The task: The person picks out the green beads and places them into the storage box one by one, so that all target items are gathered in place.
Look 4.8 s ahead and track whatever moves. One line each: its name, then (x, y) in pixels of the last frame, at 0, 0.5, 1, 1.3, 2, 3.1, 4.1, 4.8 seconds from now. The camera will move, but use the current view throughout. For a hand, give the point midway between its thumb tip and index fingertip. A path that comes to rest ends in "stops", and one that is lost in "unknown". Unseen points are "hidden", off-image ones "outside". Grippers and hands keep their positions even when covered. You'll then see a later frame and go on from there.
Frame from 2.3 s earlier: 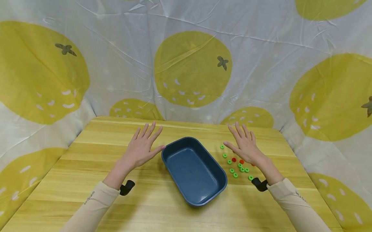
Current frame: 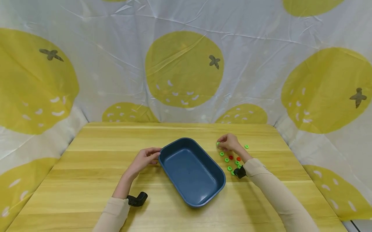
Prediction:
green ring bead: (218, 144) (203, 132) (179, 145) (171, 158) (171, 161) stops
green ring bead: (221, 153) (221, 153) (221, 153) (221, 153) (221, 153) (221, 153) (222, 153) (219, 146)
right hand: (214, 144) (199, 134) (173, 146) (166, 158) (167, 160) (213, 144) (218, 155) (215, 148)

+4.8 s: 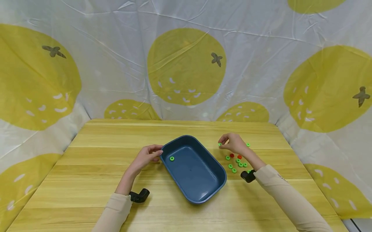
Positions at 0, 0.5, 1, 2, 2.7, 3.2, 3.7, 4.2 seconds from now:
green ring bead: (220, 144) (204, 138) (185, 146) (180, 155) stops
right hand: (216, 146) (200, 140) (180, 148) (175, 155) (193, 139) (219, 149) (224, 160) (223, 158)

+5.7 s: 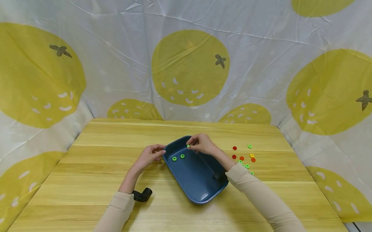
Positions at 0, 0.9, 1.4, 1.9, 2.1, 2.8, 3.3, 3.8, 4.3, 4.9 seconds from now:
green ring bead: (250, 146) (250, 146) (250, 146) (250, 146) (250, 146) (250, 146) (250, 146) (249, 145) (238, 137) (200, 135)
right hand: (184, 147) (181, 154) (180, 146) (201, 133) (216, 132) (245, 141) (246, 145) (246, 144) (233, 138) (195, 137)

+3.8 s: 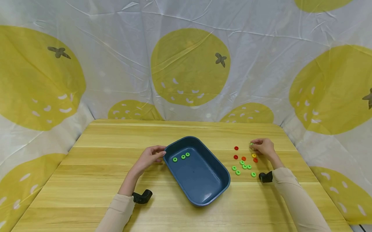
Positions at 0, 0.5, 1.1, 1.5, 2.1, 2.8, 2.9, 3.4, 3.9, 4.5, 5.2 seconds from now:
green ring bead: (251, 145) (239, 137) (200, 136) (180, 152) (174, 163) stops
right hand: (248, 145) (235, 138) (195, 137) (175, 153) (168, 165) (168, 165) (168, 163) (171, 152) (187, 141) (212, 148) (228, 165)

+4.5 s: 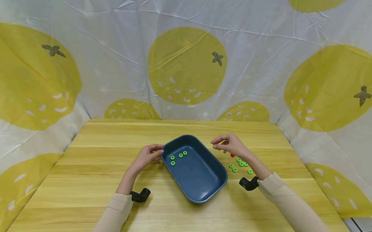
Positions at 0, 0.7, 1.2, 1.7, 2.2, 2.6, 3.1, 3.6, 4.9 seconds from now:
green ring bead: (231, 166) (231, 166) (231, 166) (231, 165) (227, 158) (213, 150) (191, 149) (178, 154) (179, 160)
right hand: (209, 146) (225, 162) (227, 166) (226, 167) (223, 160) (208, 152) (185, 150) (173, 154) (172, 156)

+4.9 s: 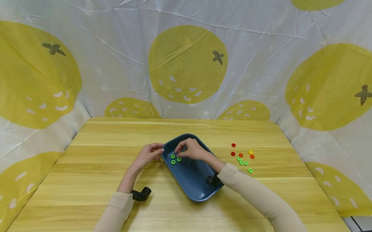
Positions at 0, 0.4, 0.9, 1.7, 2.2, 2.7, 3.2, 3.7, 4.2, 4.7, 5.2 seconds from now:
green ring bead: (236, 169) (236, 169) (236, 169) (236, 169) (236, 169) (235, 168) (235, 167) (232, 162) (222, 149) (197, 140) (181, 143)
right hand: (172, 155) (172, 152) (184, 146) (216, 151) (227, 161) (229, 168) (229, 170) (227, 162) (216, 149) (191, 142) (175, 144)

